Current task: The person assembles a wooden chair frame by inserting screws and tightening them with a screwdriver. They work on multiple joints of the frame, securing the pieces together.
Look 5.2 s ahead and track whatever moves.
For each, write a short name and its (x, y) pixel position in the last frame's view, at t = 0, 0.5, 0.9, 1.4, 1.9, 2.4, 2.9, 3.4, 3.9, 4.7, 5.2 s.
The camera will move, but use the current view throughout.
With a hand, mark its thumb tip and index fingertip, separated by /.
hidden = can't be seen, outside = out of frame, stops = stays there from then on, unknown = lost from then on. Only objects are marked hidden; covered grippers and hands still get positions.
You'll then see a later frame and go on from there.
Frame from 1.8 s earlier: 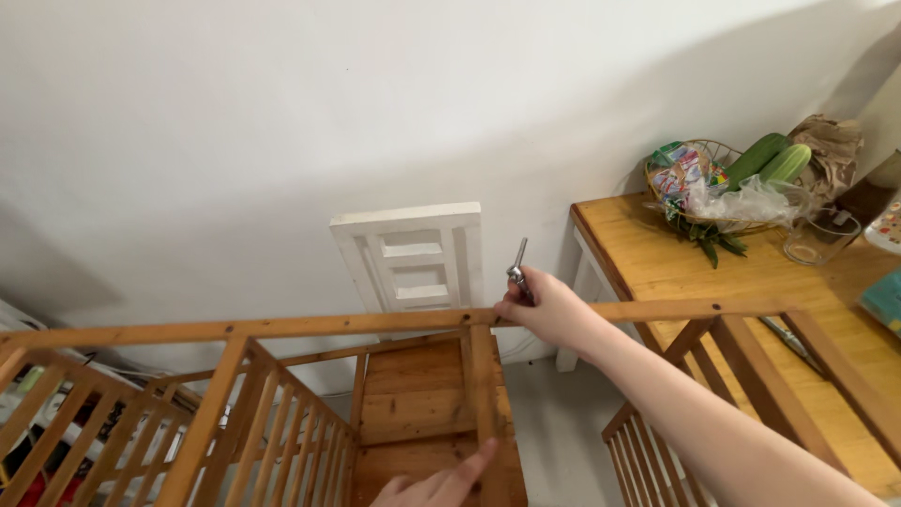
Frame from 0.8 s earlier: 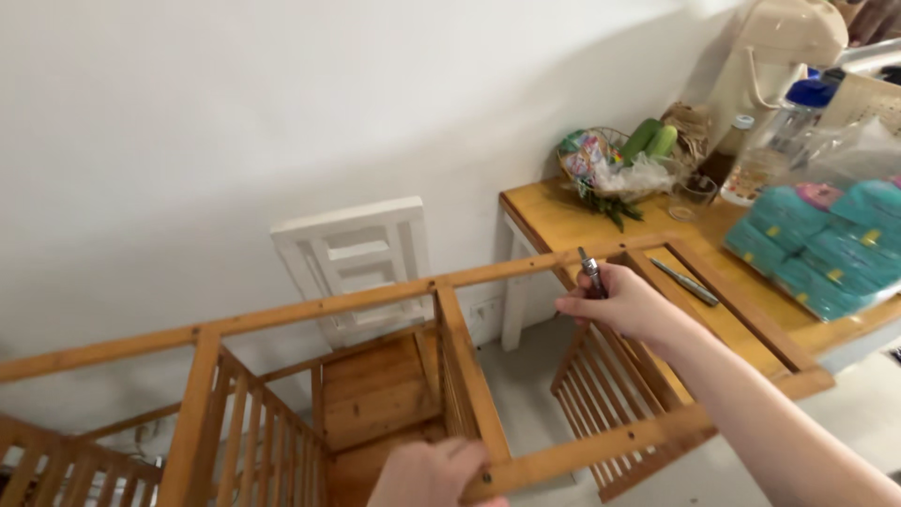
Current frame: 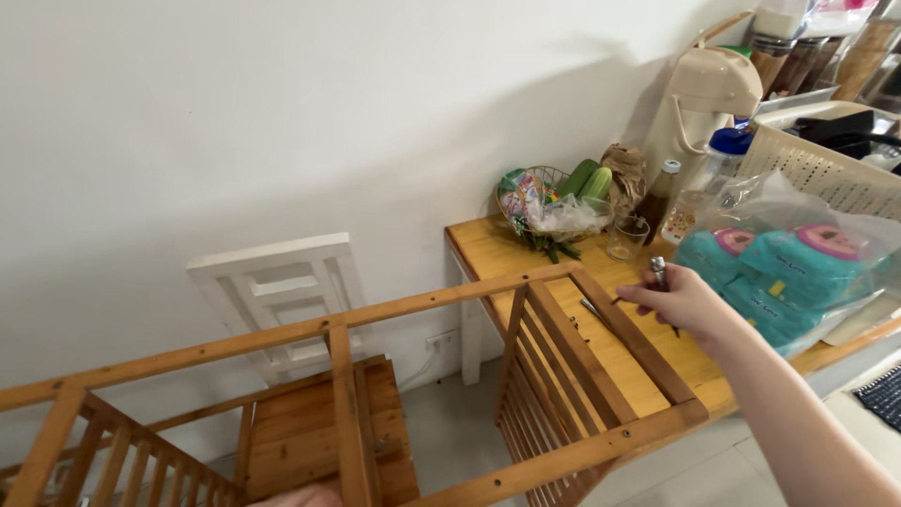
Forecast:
wooden slatted frame: (349, 415) (338, 412) (338, 412) (338, 412) (338, 412) (338, 403) (367, 417) (345, 432) (341, 430) (342, 420) (360, 412)
metal ratchet wrench: (660, 276) (641, 310) (676, 333) (645, 359) (660, 330) (640, 315) (600, 323) (366, 432) (348, 437) (305, 474) (265, 492)
left hand: (350, 495)/(337, 477) (620, 432)/(574, 361) (609, 361)/(652, 313) (610, 386)/(649, 341) (612, 357)/(615, 316) (471, 453)/(432, 377) outside outside outside outside outside
right hand: (622, 293)/(647, 292) (615, 335)/(630, 337) (646, 338)/(658, 337) (626, 384)/(644, 375) (631, 337)/(646, 357) (608, 334)/(636, 329) (560, 322)/(590, 344) (418, 428)/(387, 487) (378, 440)/(369, 494) (347, 462)/(356, 506) (279, 503)/(304, 487)

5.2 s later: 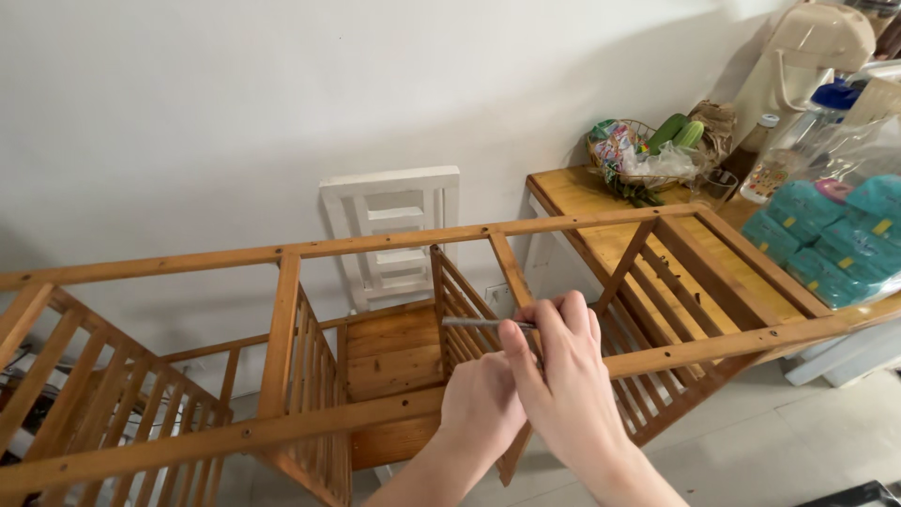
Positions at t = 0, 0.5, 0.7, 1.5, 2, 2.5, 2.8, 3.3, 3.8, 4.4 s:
wooden slatted frame: (520, 293) (512, 286) (513, 286) (530, 294) (536, 302) (529, 297) (525, 293) (521, 287) (528, 302) (524, 296)
metal ratchet wrench: (493, 324) (512, 376) (496, 363) (576, 398) (577, 385) (596, 408) (563, 385) (599, 376) (586, 320) (605, 324)
left hand: (542, 385)/(527, 384) (549, 400)/(521, 375) (552, 406)/(528, 365) (531, 423)/(494, 395) (521, 419)/(491, 385) (512, 412)/(489, 378) (511, 407)/(487, 377) (503, 405)/(488, 371) (494, 406)/(479, 376) (499, 405)/(477, 377)
right hand: (514, 329)/(521, 325) (515, 335)/(527, 352) (507, 337)/(519, 339) (552, 373)/(577, 359) (560, 365)/(565, 311) (578, 365)/(561, 323) (553, 402)/(548, 325) (592, 378)/(555, 331) (600, 324)/(569, 331) (590, 347)/(577, 321)

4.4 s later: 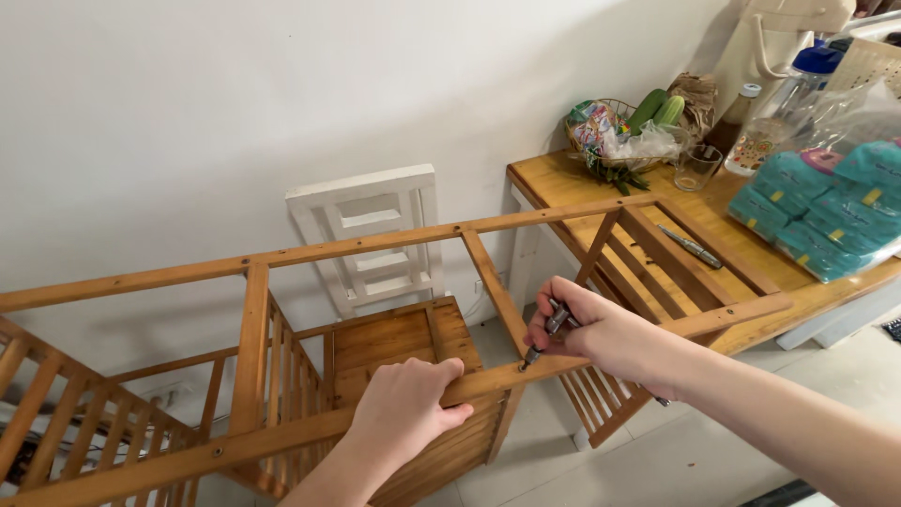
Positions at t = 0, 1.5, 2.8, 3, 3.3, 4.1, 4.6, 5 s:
metal ratchet wrench: (574, 325) (532, 338) (522, 345) (486, 293) (487, 315) (508, 362) (540, 370) (582, 347)
left hand: (471, 412)/(449, 384) (465, 415)/(455, 378) (458, 409)/(444, 393) (451, 407)/(447, 392) (458, 406)/(455, 393) (468, 416)/(456, 384) stops
right hand: (560, 350)/(546, 324) (531, 315)/(536, 299) (539, 305)/(512, 321) (511, 308)/(480, 283) (522, 304)/(512, 314) (505, 324)/(505, 336) (509, 343)/(516, 364) (520, 345)/(526, 350)

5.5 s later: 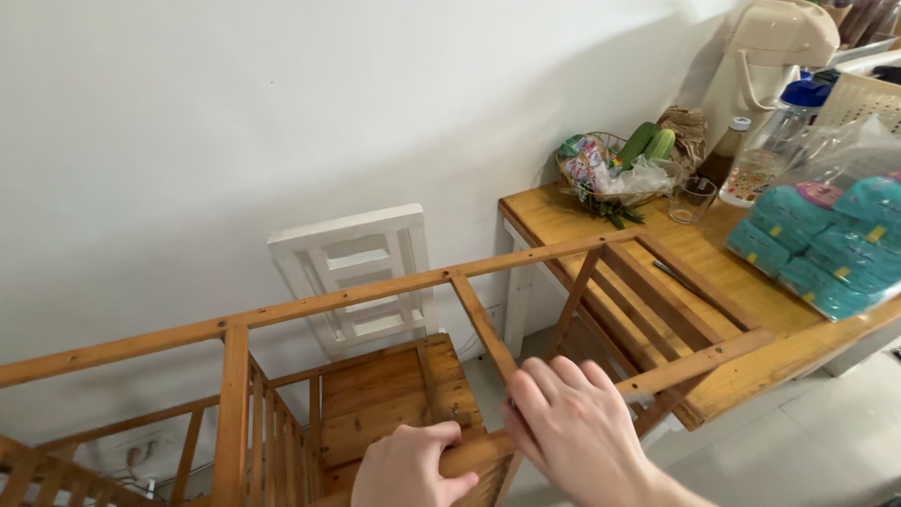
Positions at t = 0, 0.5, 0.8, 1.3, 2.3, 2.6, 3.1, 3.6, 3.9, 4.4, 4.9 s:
wooden slatted frame: (493, 345) (478, 322) (485, 339) (490, 337) (497, 344) (498, 343) (465, 300) (446, 276) (451, 279) stops
metal ratchet wrench: (553, 386) (521, 349) (534, 344) (496, 407) (555, 465) (566, 460) (509, 401) (514, 349) (517, 345) (527, 314) (554, 283)
left hand: (473, 477)/(457, 438) (474, 473)/(456, 430) (472, 463)/(454, 424) (479, 471)/(464, 442) (486, 479)/(470, 447) (501, 488)/(471, 454) (455, 425)/(436, 392) (454, 378)/(438, 363) (474, 382)/(442, 344) (497, 359)/(471, 344) (500, 359)/(477, 346)
right hand: (509, 411)/(522, 398) (504, 396)/(473, 365) (538, 363)/(512, 317) (523, 346)/(525, 390) (520, 370)/(515, 383) (522, 370)/(523, 387) (466, 316)/(469, 328) (465, 278)/(468, 287) (475, 269)/(477, 282) (464, 278)/(471, 274) (478, 276)/(489, 270)

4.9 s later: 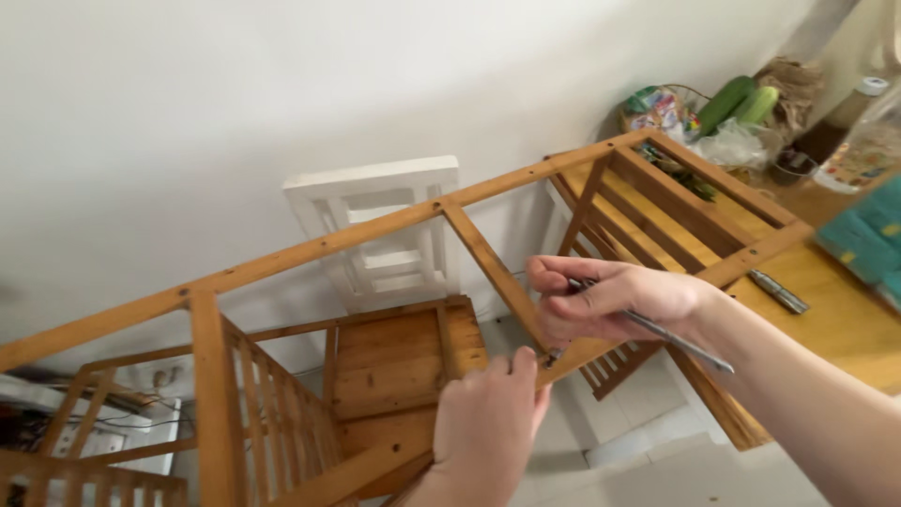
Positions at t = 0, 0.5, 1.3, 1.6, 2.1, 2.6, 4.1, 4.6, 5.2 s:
metal ratchet wrench: (648, 325) (544, 347) (544, 336) (555, 338) (572, 322) (589, 305) (582, 245) (583, 255) (587, 262)
left hand: (545, 384)/(517, 363) (555, 383)/(520, 370) (563, 374)/(530, 355) (570, 370)/(531, 336) (559, 344)/(560, 337) (566, 345)/(559, 334) (523, 455)/(495, 354) (502, 436)/(504, 370) (489, 431)/(500, 363)
right hand: (539, 299)/(552, 290) (553, 337)/(556, 284) (528, 304)/(534, 274) (535, 318)/(537, 297) (526, 336)/(536, 309) (566, 280)/(579, 293) (557, 277)/(593, 213) (555, 291)/(538, 238) (556, 269)/(598, 212)

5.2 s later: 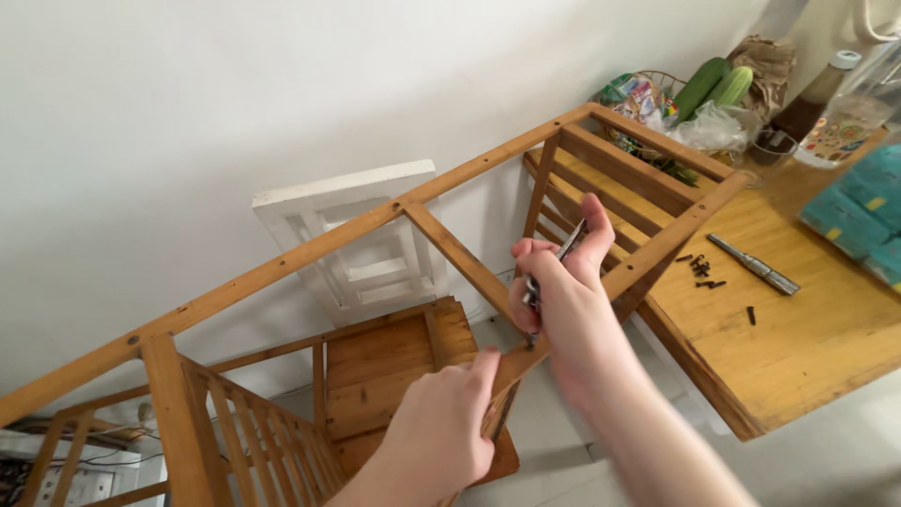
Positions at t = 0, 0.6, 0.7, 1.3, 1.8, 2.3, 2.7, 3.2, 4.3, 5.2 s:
wooden slatted frame: (472, 270) (470, 267) (470, 266) (470, 261) (459, 253) (475, 273) (457, 256) (466, 264) (461, 256) (468, 270)
metal ratchet wrench: (563, 253) (563, 238) (558, 236) (490, 300) (443, 283) (487, 241) (449, 270) (431, 303) (466, 301) (497, 225)
left hand: (477, 434)/(485, 362) (481, 436)/(496, 360) (482, 438)/(494, 364) (480, 438)/(491, 385) (483, 446)/(495, 368) (479, 444)/(496, 375) (481, 436)/(491, 387) (483, 444)/(502, 371) (478, 446)/(499, 373) (477, 424)/(497, 357)
right hand: (531, 263)/(572, 201) (505, 263)/(547, 227) (508, 274)/(532, 229) (501, 360)/(446, 336) (448, 278)/(439, 285) (529, 287)/(506, 239) (490, 335)/(495, 290) (443, 305)/(478, 306) (457, 296)/(466, 317) (502, 230)/(489, 249)

